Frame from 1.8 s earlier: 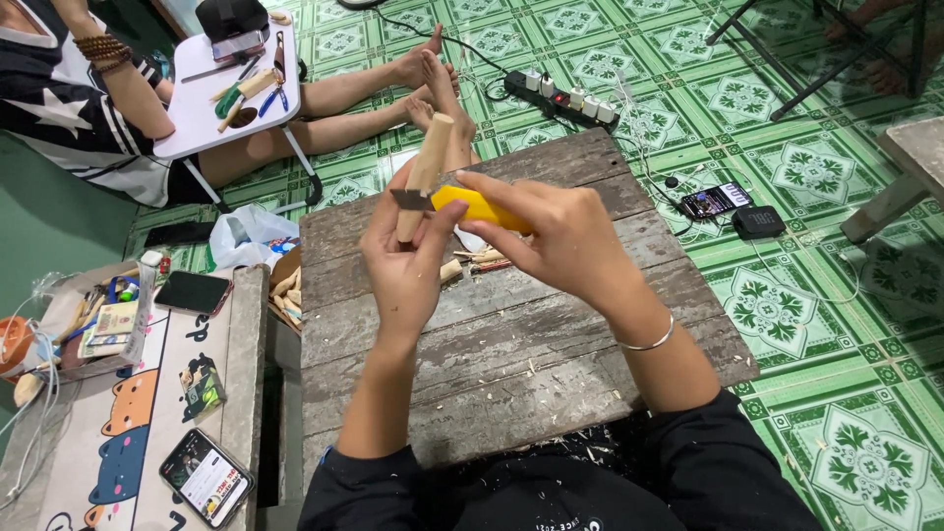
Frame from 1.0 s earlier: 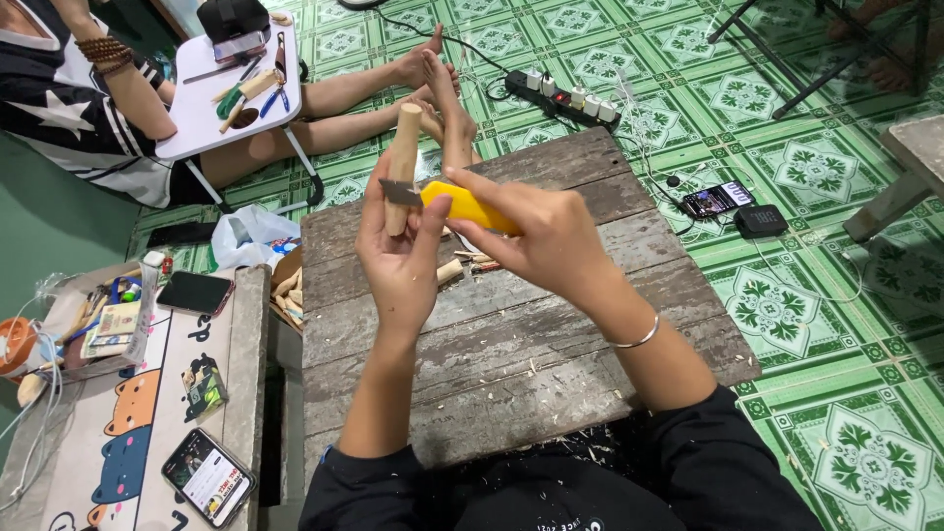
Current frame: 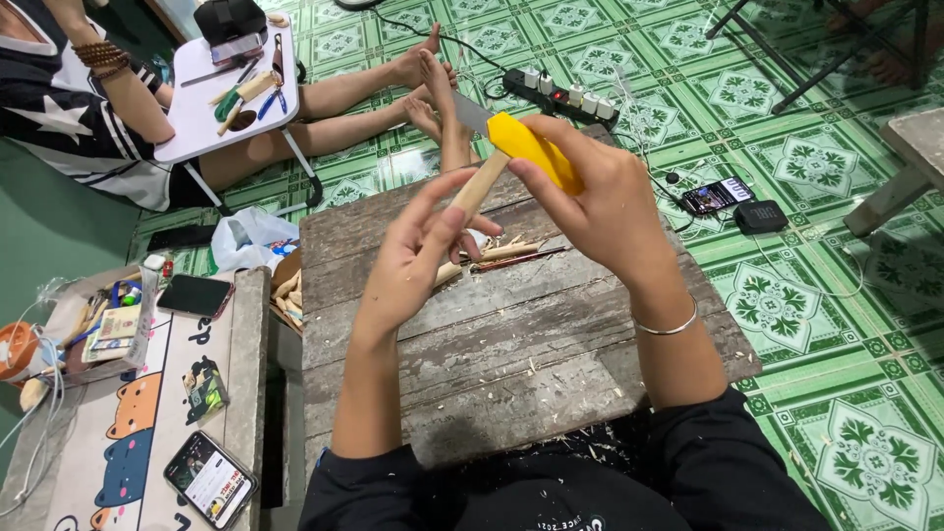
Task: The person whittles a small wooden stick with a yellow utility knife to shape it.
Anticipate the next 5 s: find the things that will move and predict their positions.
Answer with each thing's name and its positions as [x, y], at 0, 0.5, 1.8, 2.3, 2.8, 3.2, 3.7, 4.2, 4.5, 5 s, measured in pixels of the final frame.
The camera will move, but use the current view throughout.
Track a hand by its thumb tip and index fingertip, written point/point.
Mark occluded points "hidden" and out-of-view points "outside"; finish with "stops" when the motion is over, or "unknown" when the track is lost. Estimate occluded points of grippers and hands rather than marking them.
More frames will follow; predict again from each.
small wooden stick: [469, 198] [449, 212] [397, 212] [398, 214] [401, 213] [434, 219] [423, 213] [434, 211] [432, 210] [427, 199]
yellow utility knife: [524, 145] [504, 169] hidden hidden [750, 507] [731, 156] [505, 173] [483, 213] [479, 204] [481, 204]
left hand: [458, 213]/[475, 170] [448, 215]/[475, 201] [406, 208]/[422, 198] [405, 211]/[420, 195] [407, 211]/[420, 196] [437, 220]/[459, 206] [425, 202]/[445, 201] [466, 228]/[464, 231] [464, 217]/[456, 233] [479, 207]/[463, 211]
right hand: [517, 168]/[518, 123] [507, 186]/[509, 152] unknown

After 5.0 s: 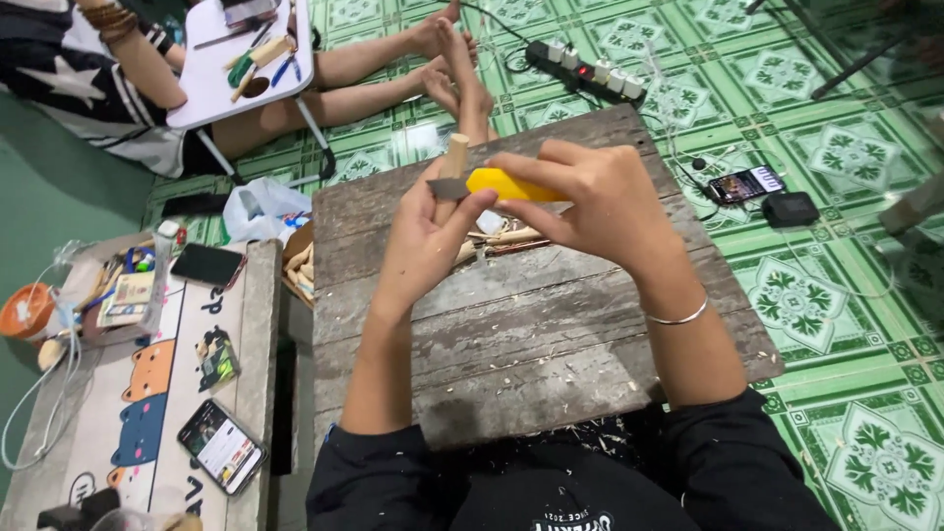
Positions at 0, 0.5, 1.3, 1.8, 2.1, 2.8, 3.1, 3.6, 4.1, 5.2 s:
left hand: [503, 188]/[487, 192] [503, 179]/[479, 197] [516, 208]/[485, 216] [502, 170]/[466, 203] [485, 185]/[450, 159] [492, 190]/[483, 185] [480, 176]/[485, 190] [495, 188]/[476, 208] [504, 189]/[478, 203] [486, 175]/[478, 191]
right hand: [500, 202]/[493, 167] [504, 191]/[499, 158] [514, 207]/[507, 180] [492, 191]/[489, 152] [494, 194]/[489, 151] [499, 196]/[491, 162] [497, 189]/[486, 151] [499, 199]/[489, 162] [502, 200]/[492, 161] [492, 192]/[480, 146]

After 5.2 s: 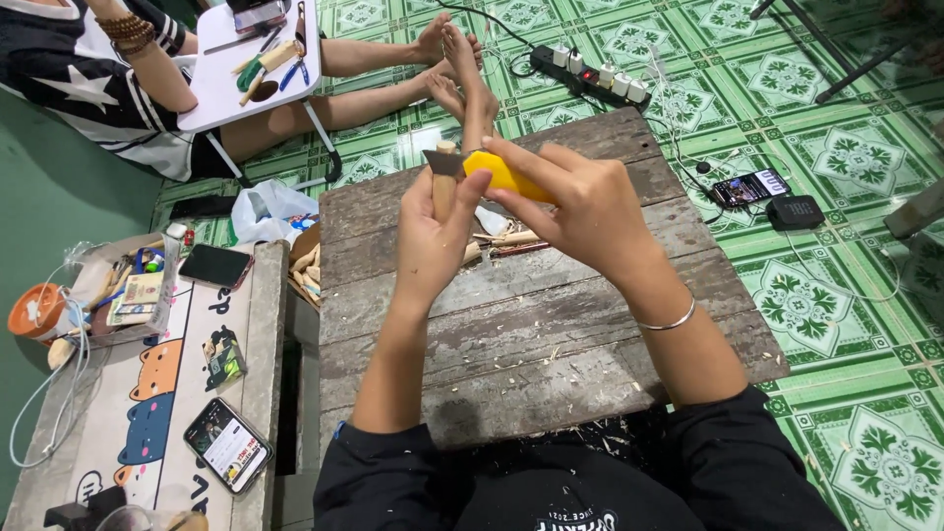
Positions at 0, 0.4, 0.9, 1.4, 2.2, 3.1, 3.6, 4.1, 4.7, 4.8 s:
yellow utility knife: [499, 174] [509, 181] [507, 184] [509, 188] [496, 179] [730, 413] hidden hidden [504, 191] [505, 187]
left hand: [490, 175]/[482, 192] [505, 179]/[485, 188] [503, 181]/[483, 190] [508, 183]/[492, 181] [489, 176]/[473, 199] [467, 182]/[462, 182] [454, 182]/[475, 177] [451, 185]/[472, 179] [479, 207]/[479, 184] [478, 201]/[479, 192]
right hand: [496, 192]/[484, 146] [504, 195]/[494, 157] [502, 196]/[493, 160] [503, 203]/[498, 167] [493, 198]/[489, 155] [701, 390]/[756, 402] unknown

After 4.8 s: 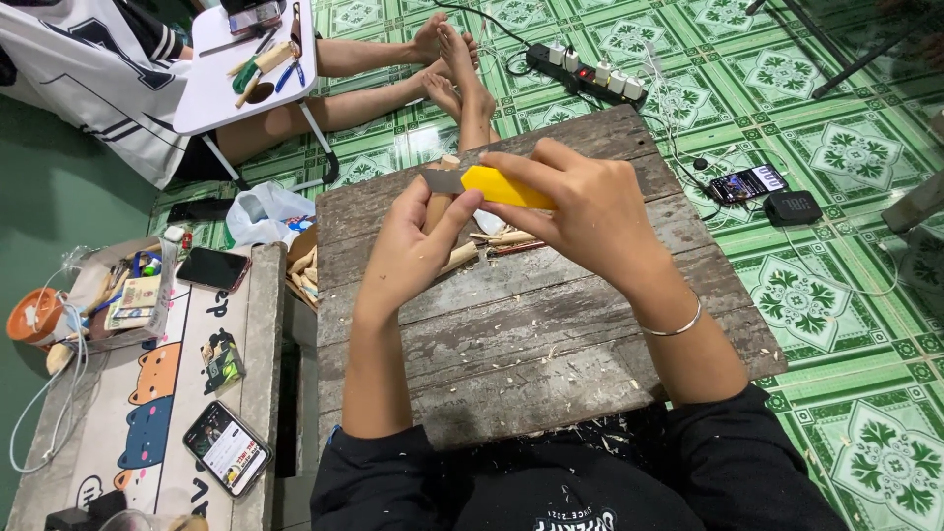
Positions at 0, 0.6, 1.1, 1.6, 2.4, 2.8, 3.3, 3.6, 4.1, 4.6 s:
small wooden stick: [438, 199] [428, 193] [427, 192] [422, 189] [420, 188] [434, 193] [449, 199] [455, 199] [420, 187] [442, 190]
yellow utility knife: [497, 186] [484, 180] [482, 179] [486, 188] [488, 178] [496, 182] [513, 191] [517, 185] [530, 140] [500, 182]
left hand: [470, 201]/[472, 191] [464, 178]/[453, 193] [463, 172]/[454, 186] [476, 182]/[450, 192] [476, 184]/[453, 196] [488, 186]/[471, 196] [504, 197]/[482, 205] [505, 188]/[485, 211] [422, 172]/[429, 159] [440, 198]/[468, 160]
right hand: [488, 199]/[490, 153] [480, 202]/[477, 157] [477, 200]/[476, 151] [480, 209]/[474, 163] [480, 197]/[470, 146] [491, 198]/[480, 154] [507, 207]/[496, 168] [511, 199]/[499, 158] [517, 159]/[532, 106] [500, 195]/[501, 155]

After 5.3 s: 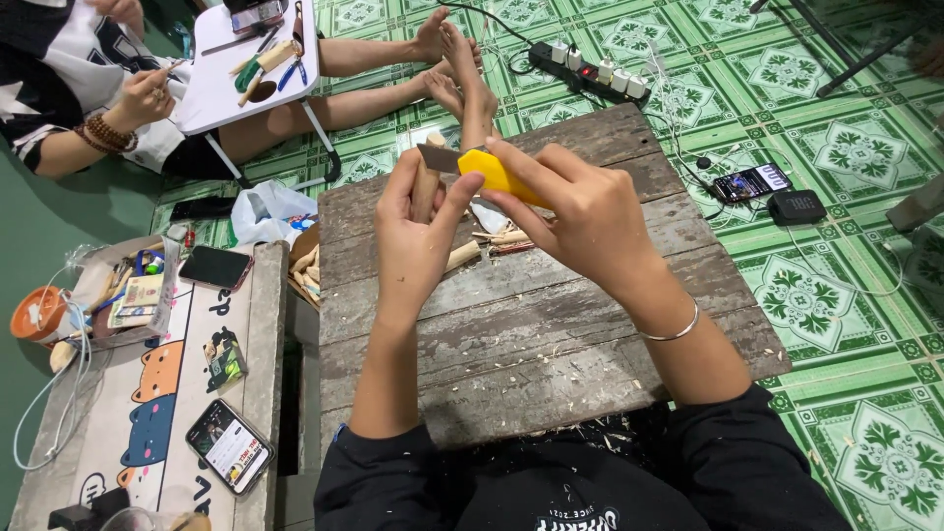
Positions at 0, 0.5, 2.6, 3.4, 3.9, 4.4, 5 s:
small wooden stick: [425, 180] [436, 186] [423, 226] [448, 205] [443, 208] [438, 202] [443, 208]
yellow utility knife: [493, 174] [498, 179] [488, 219] [524, 211] [516, 202] [512, 197] [520, 195]
left hand: [478, 182]/[457, 158] [489, 192]/[469, 152] [485, 224]/[475, 207] [468, 217]/[483, 185] [503, 212]/[478, 218] [506, 198]/[476, 213] [466, 203]/[483, 177]
right hand: [493, 188]/[492, 136] [498, 188]/[498, 141] [880, 438]/[857, 481] [522, 225]/[505, 196] [514, 214]/[502, 191] [508, 207]/[497, 183] [514, 207]/[512, 179]

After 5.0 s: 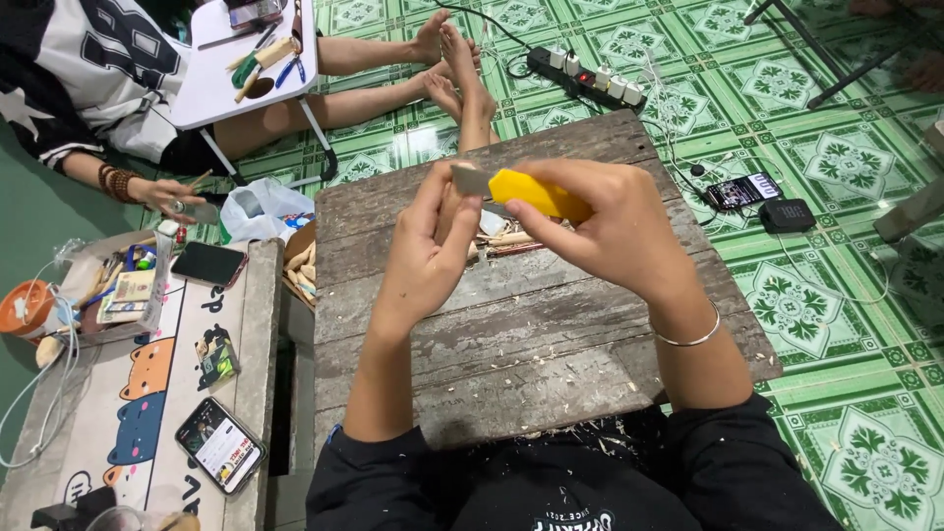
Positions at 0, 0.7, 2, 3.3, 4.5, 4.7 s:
small wooden stick: [448, 204] [449, 202] [441, 193] [462, 203] stops
yellow utility knife: [525, 192] [514, 176] [503, 184] [518, 211] [524, 180] [516, 212]
left hand: [472, 199]/[489, 173] [499, 182]/[492, 213] [492, 186]/[480, 182] [525, 226]/[499, 226] [483, 220]/[493, 196] [501, 227]/[505, 202]
right hand: [519, 203]/[518, 176] [509, 192]/[506, 165] [500, 200]/[493, 155] [520, 223]/[504, 189] [528, 201]/[527, 145] [518, 223]/[509, 182]

